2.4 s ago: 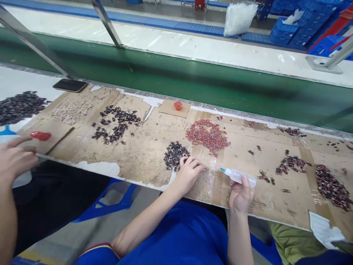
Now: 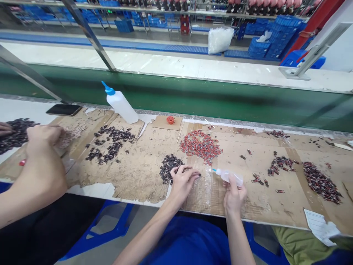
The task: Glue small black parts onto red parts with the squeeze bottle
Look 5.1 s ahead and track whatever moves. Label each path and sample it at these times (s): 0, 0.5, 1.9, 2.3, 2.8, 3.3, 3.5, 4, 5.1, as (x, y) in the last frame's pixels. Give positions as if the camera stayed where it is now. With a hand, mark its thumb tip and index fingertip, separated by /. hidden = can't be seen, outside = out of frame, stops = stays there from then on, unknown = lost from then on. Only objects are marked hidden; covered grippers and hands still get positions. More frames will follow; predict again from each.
small black part: (199, 174) hidden (201, 176) (202, 177) (201, 180) (198, 179) (200, 179) (218, 193) hidden
small red part: hidden hidden (205, 177) (204, 177) (202, 180) (200, 179) (201, 179) (220, 193) hidden
left hand: (196, 175)/(199, 175) (204, 168)/(205, 170) (197, 174)/(201, 176) (198, 175)/(202, 177) (199, 181)/(202, 182) (194, 181)/(199, 180) (197, 183)/(201, 180) (207, 190)/(211, 184) (198, 178)/(202, 173)
right hand: (228, 174)/(225, 176) (225, 175)/(237, 172) (207, 177)/(206, 176) (205, 178)/(203, 177) (203, 182)/(201, 182) (201, 182)/(198, 180) (202, 183)/(200, 180) (224, 196)/(225, 193) (232, 176)/(231, 181)

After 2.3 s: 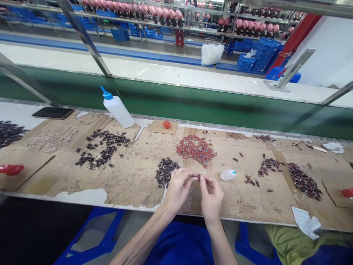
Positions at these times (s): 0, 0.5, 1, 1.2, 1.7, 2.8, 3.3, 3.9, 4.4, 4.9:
small clear squeeze bottle with blue tip: (228, 174) (228, 174) (228, 174) (228, 174) (228, 174) (226, 179) (216, 178) (217, 178) (216, 178) (230, 175)
small black part: (198, 177) (198, 179) (195, 178) (197, 179) (213, 193) hidden hidden hidden hidden hidden
small red part: (200, 177) (199, 179) (196, 178) (198, 179) (215, 193) hidden hidden hidden hidden hidden
left hand: (195, 175)/(198, 177) (195, 179)/(199, 181) (191, 180)/(196, 179) (194, 182)/(197, 179) (203, 190)/(207, 184) (193, 179)/(198, 175) (194, 178)/(197, 175) (194, 178)/(196, 177) (194, 178)/(196, 178) (199, 167)/(201, 167)
right hand: (201, 177)/(199, 177) (200, 180)/(198, 181) (198, 181)/(195, 180) (199, 182)/(196, 180) (219, 195)/(220, 192) (226, 175)/(225, 181) (214, 173)/(213, 180) (216, 173)/(214, 179) (215, 173)/(214, 177) (223, 174)/(234, 174)

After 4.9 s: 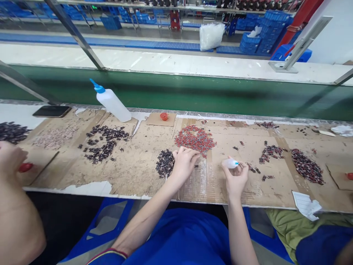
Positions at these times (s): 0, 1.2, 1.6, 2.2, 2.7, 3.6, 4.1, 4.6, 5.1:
small clear squeeze bottle with blue tip: (230, 163) (227, 162) (227, 162) (227, 162) (227, 162) (231, 163) (228, 168) (218, 164) (218, 164)
small red part: hidden (206, 165) (202, 166) (198, 169) (201, 171) hidden hidden hidden hidden
left hand: (199, 157)/(201, 157) (194, 166)/(197, 164) (195, 166)/(200, 166) (195, 169)/(199, 168) (199, 173)/(202, 172) (183, 161)/(184, 165) (194, 168)/(199, 168) (190, 163)/(194, 165) (192, 164)/(195, 165)
right hand: (222, 164)/(234, 163) (206, 165)/(206, 163) (202, 165)/(201, 167) (199, 169)/(198, 167) (202, 173)/(201, 171) (221, 164)/(224, 160) (228, 168)/(228, 167) (214, 161)/(217, 166) (216, 161)/(217, 166)

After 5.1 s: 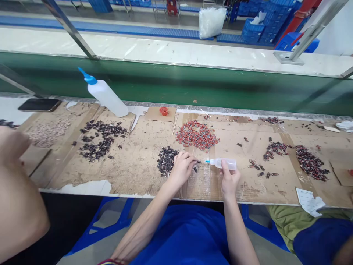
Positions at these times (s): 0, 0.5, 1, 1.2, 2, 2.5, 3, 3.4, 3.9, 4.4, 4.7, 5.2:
small clear squeeze bottle with blue tip: (223, 163) (224, 162) (220, 161) (219, 161) (220, 161) (235, 163) (229, 159) stops
small black part: (199, 162) (201, 159) (201, 159) (201, 159) (201, 159) hidden hidden hidden (200, 159) (204, 166) (205, 169) (204, 171)
small red part: hidden hidden hidden hidden hidden hidden (209, 159) (207, 163) (209, 159) (207, 165) (206, 169) (205, 171)
left hand: (195, 162)/(198, 163) (197, 159)/(200, 157) (197, 160)/(200, 157) (197, 160)/(200, 157) (197, 159)/(200, 159) (201, 153)/(205, 155) (206, 158)/(208, 160) (203, 163)/(206, 161) (199, 158)/(202, 159) (204, 165)/(204, 167) (204, 168)/(206, 170) (203, 172)/(204, 169)
right hand: (221, 159)/(221, 165) (223, 158)/(222, 164) (218, 157)/(215, 161) (217, 157)/(215, 161) (218, 157)/(216, 160) (228, 163)/(242, 165) (221, 169)/(238, 164) (209, 164)/(211, 162) (209, 159)/(210, 159) (207, 163)/(211, 162) (207, 166)/(216, 169) (206, 168)/(214, 170)

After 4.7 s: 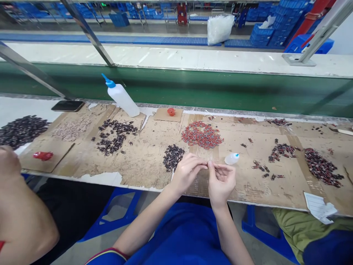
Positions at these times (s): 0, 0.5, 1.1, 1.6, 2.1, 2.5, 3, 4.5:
small clear squeeze bottle with blue tip: (232, 158) (232, 158) (232, 158) (232, 158) (232, 158) (230, 159) (237, 164) (218, 168)
small black part: (207, 166) (206, 167) (206, 169) (206, 169) (240, 169) hidden hidden hidden
small red part: (208, 166) (207, 167) (207, 169) (207, 169) (242, 169) hidden hidden hidden
left hand: (206, 164)/(208, 167) (205, 168)/(206, 165) (204, 170)/(204, 165) (204, 171)/(205, 163) (204, 165)/(205, 158) (198, 167)/(206, 169) (198, 171)/(200, 172) (196, 170)/(199, 171)
right hand: (209, 163)/(218, 166) (209, 164)/(216, 167) (209, 170)/(215, 164) (210, 170)/(218, 164) (242, 171)/(244, 169) (224, 162)/(232, 159) (234, 165)/(236, 167) (215, 166)/(217, 169)

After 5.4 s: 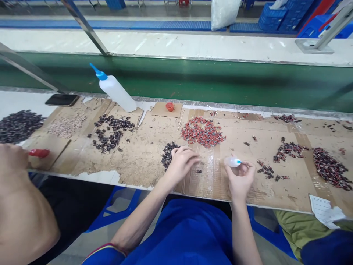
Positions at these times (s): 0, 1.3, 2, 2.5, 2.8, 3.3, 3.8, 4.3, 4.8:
small clear squeeze bottle with blue tip: (232, 162) (230, 161) (230, 161) (230, 161) (230, 161) (230, 161) (230, 161) (243, 174) (218, 168)
small black part: (199, 172) (199, 172) (202, 175) (204, 175) (203, 176) (230, 176) hidden hidden hidden
small red part: hidden (208, 166) (203, 174) (205, 175) (204, 176) (232, 177) hidden hidden hidden
left hand: (198, 158)/(200, 158) (199, 171)/(201, 167) (200, 173)/(204, 175) (201, 178)/(205, 176) (200, 178)/(204, 177) (200, 173)/(205, 167) (185, 156)/(191, 158) (198, 169)/(198, 171) (192, 168)/(196, 163)
right hand: (225, 163)/(240, 164) (208, 167)/(208, 165) (203, 175)/(202, 175) (204, 178)/(205, 176) (205, 181)/(201, 176) (233, 178)/(235, 175) (223, 161)/(231, 158) (239, 172)/(242, 171) (214, 164)/(216, 170)

